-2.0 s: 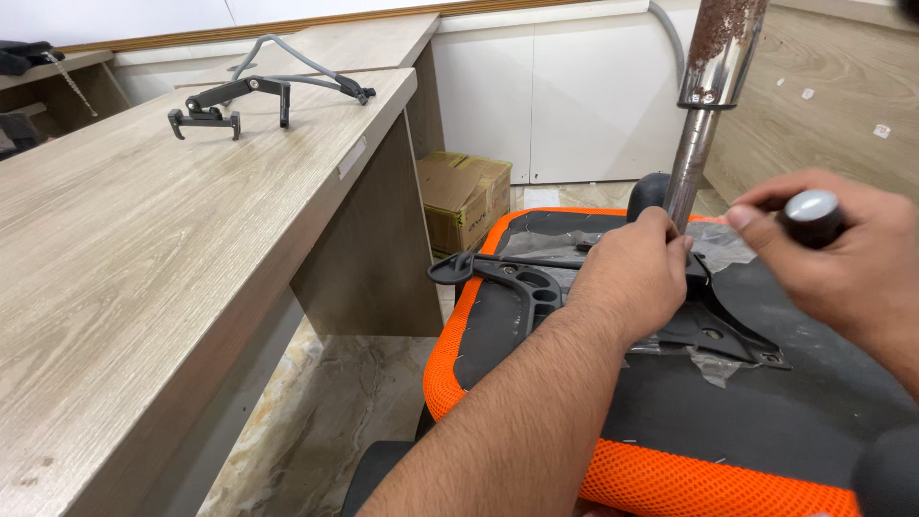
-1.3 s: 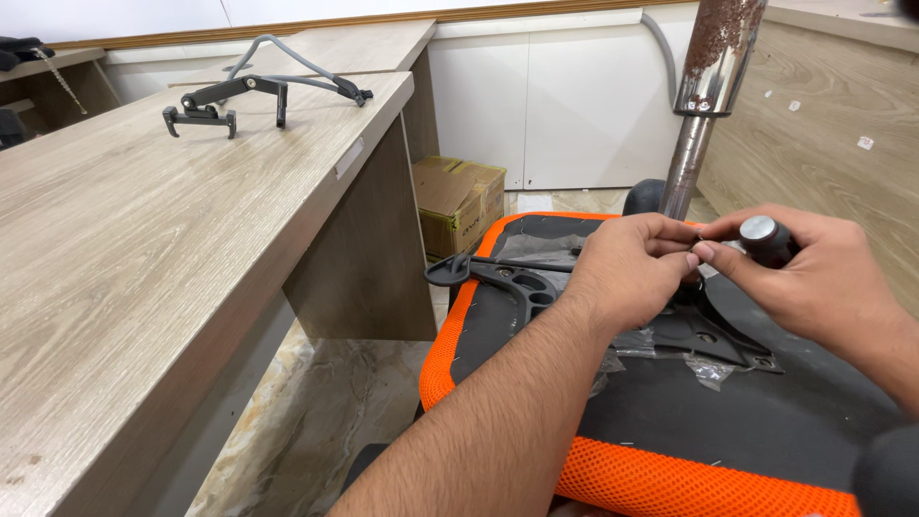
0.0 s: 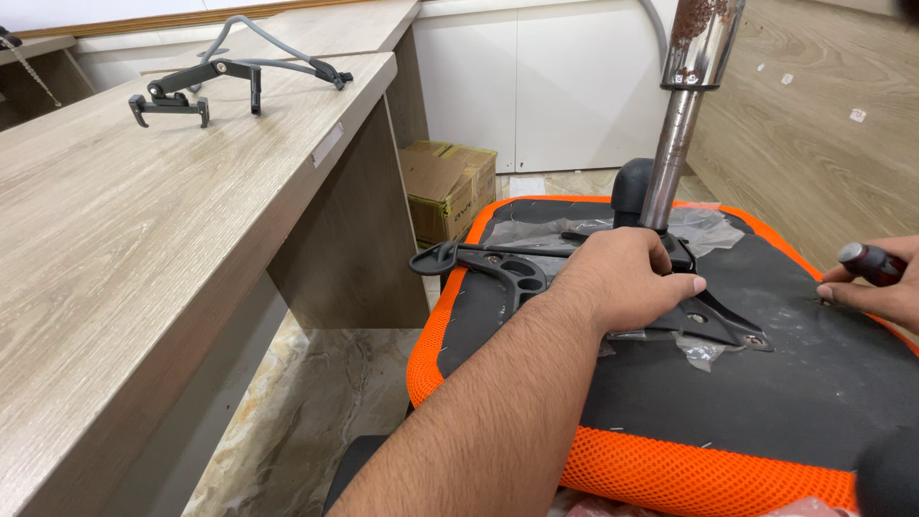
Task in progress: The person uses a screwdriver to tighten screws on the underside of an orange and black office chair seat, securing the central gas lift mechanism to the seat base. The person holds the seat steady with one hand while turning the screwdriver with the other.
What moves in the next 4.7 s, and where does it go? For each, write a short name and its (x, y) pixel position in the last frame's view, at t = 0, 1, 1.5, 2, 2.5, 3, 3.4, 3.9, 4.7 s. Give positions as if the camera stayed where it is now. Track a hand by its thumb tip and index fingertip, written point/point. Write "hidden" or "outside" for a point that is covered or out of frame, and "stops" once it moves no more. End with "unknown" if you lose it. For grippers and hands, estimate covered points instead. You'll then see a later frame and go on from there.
red and black screwdriver: (872, 264) (846, 266) (834, 265) (859, 213) (902, 183) (874, 185) (881, 185) (887, 184) (871, 181)
left hand: (695, 285)/(663, 273) (695, 292)/(663, 280) (685, 292)/(654, 282) (685, 293)/(654, 284) (688, 299)/(655, 290) stops
right hand: (822, 295)/(828, 287) (803, 294)/(827, 290) (795, 294)/(832, 302) (826, 226)/(847, 246) outside/(909, 150) outside/(879, 153) outside/(880, 154) outside/(890, 137) (847, 130)/(844, 148)

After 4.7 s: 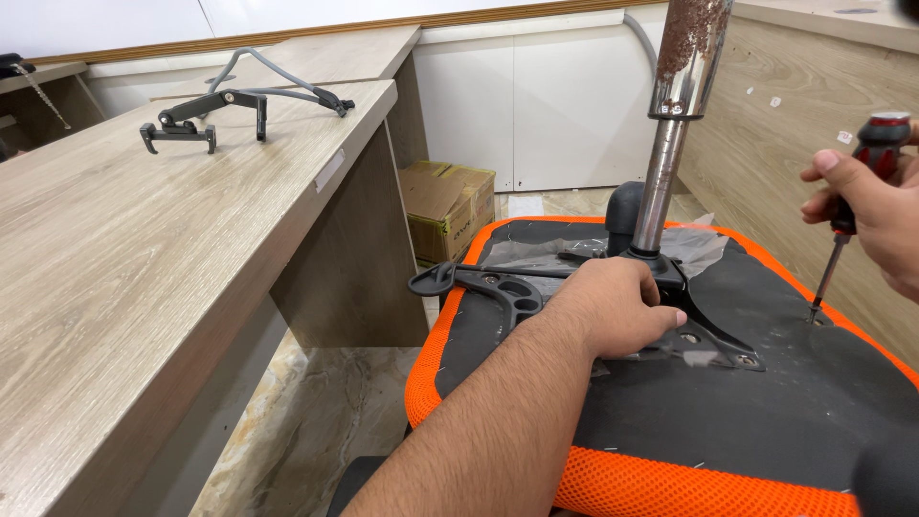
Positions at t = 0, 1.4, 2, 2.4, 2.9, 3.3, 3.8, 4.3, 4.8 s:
right hand: (831, 152)/(830, 169) (894, 155)/(851, 172) (870, 172)/(844, 181) (867, 164)/(841, 173) (861, 163)/(839, 175) (844, 169)/(830, 188) (859, 171)/(831, 185) (867, 161)/(837, 180) (869, 162)/(841, 173)

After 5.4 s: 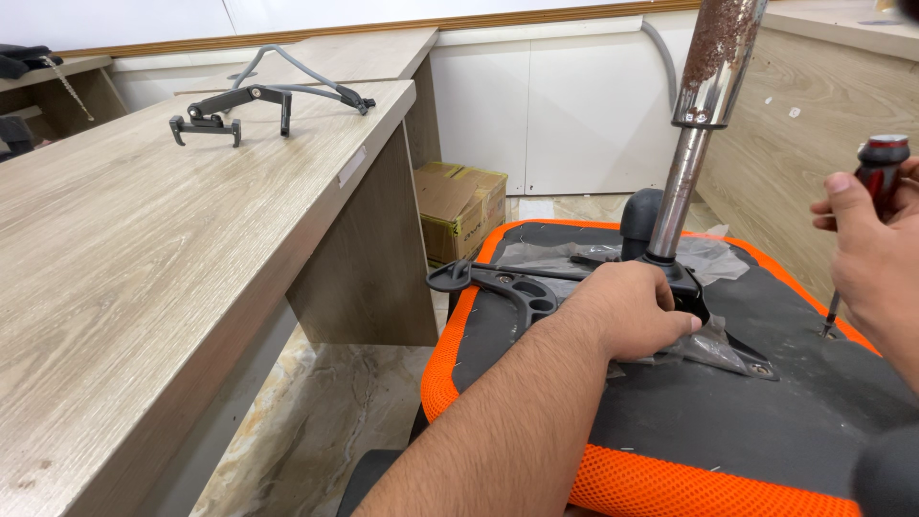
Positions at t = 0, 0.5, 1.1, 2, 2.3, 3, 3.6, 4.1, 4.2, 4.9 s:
red and black screwdriver: (873, 198) (883, 195) (907, 178) (890, 177) (874, 196) (862, 210) (854, 192) (842, 155) (847, 156) (840, 169)
small metal screw: (827, 330) (828, 330) (827, 330) (827, 329) (828, 331) (825, 330) (826, 323) (829, 323) (827, 325) (806, 317)
orange and black office chair: (671, 322) (671, 321) (670, 320) (670, 321) (670, 322) (661, 323) (652, 319) (651, 319) (654, 319) (639, 316)
left hand: (696, 331)/(663, 317) (696, 330)/(663, 316) (696, 329)/(663, 315) (695, 329)/(662, 315) (695, 330)/(663, 316) (678, 322)/(655, 317) (660, 315)/(637, 309) (650, 309)/(631, 308) (643, 294)/(628, 295) (621, 319)/(577, 286)
right hand: (846, 173)/(857, 176) (851, 176)/(847, 186) (886, 169)/(853, 194) (866, 170)/(859, 179) (846, 175)/(853, 183) (889, 173)/(856, 182) (886, 154)/(841, 174) (836, 162)/(840, 165) (832, 162)/(829, 165) (816, 169)/(811, 192)

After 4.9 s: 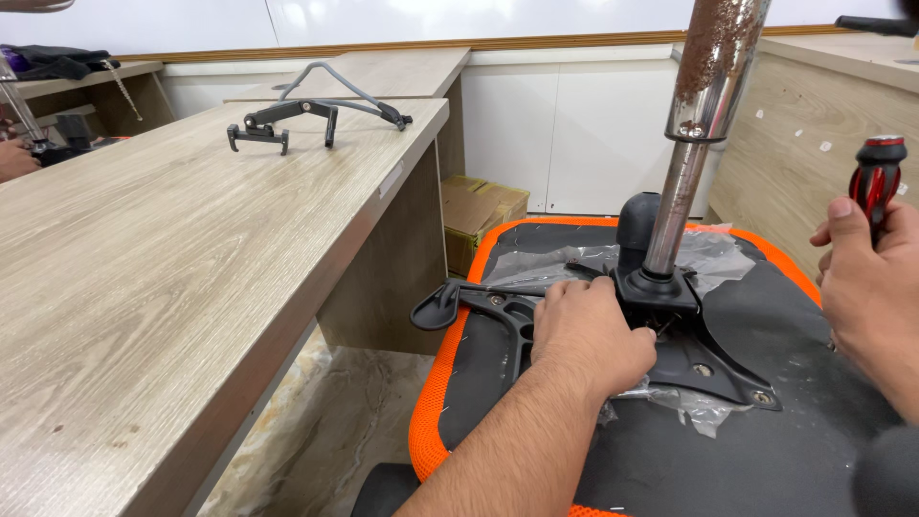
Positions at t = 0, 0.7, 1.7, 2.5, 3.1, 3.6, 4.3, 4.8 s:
red and black screwdriver: (873, 201) (882, 198) (856, 193) (845, 215) (862, 211) (853, 212) (844, 200) (866, 199)
right hand: (848, 200)/(842, 222) (867, 206)/(859, 207) (855, 207)/(832, 217) (816, 219)/(842, 214) (826, 207)/(838, 212) (820, 212)/(848, 210) (841, 208)/(823, 215) (862, 204)/(842, 212)

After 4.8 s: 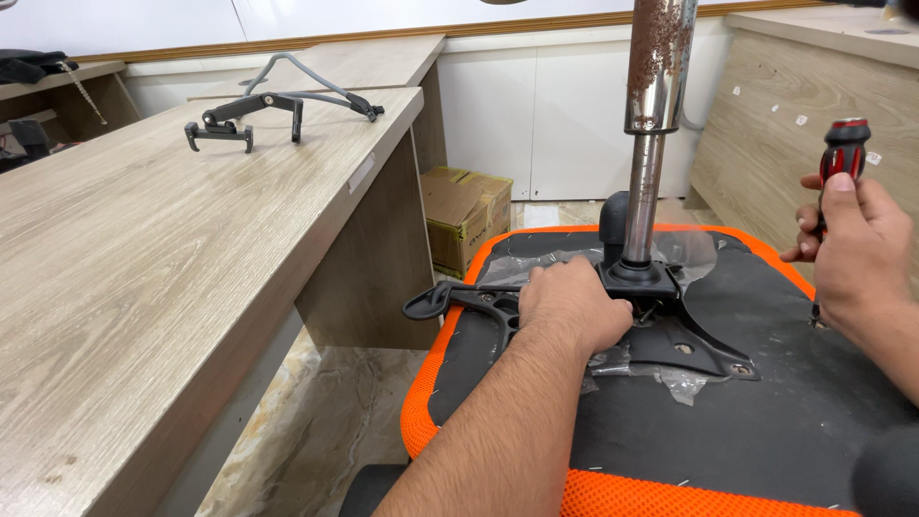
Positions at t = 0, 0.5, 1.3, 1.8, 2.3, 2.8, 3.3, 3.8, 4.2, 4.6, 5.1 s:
red and black screwdriver: (836, 172) (850, 181) (834, 177) (834, 172) (830, 174) (834, 178) (842, 169) (830, 186) (827, 206) (832, 210) (841, 206)
right hand: (832, 178)/(814, 187) (828, 181)/(828, 186) (817, 186)/(821, 186) (823, 186)/(819, 192) (816, 180)/(812, 193) (811, 181)/(816, 192) (839, 173)/(827, 184) (816, 181)/(823, 187) (841, 171)/(812, 187) (857, 158)/(831, 172) (863, 152)/(850, 159)

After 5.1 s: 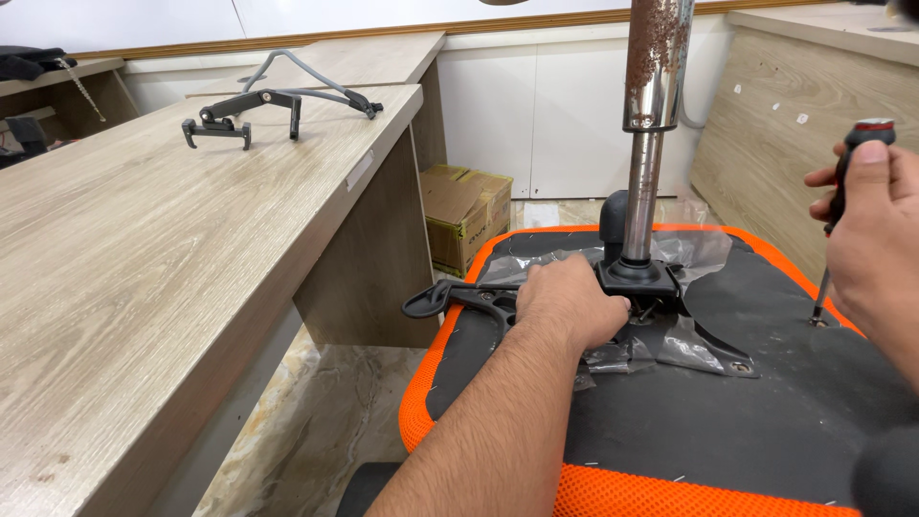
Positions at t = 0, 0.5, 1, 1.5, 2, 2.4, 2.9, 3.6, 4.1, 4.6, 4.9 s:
red and black screwdriver: (840, 204) (837, 192) (858, 157) (825, 208) (850, 191) (825, 209) (842, 205) (846, 186) (841, 187) (876, 179) (862, 181)
right hand: (863, 150)/(849, 156) (851, 142)/(839, 151) (855, 147)/(843, 153) (825, 162)/(835, 161) (829, 163)/(839, 162) (829, 162)/(834, 162) (871, 148)/(853, 155) (821, 169)/(852, 157) (816, 175)/(849, 163) (859, 149)/(859, 160) (843, 158)/(854, 160)

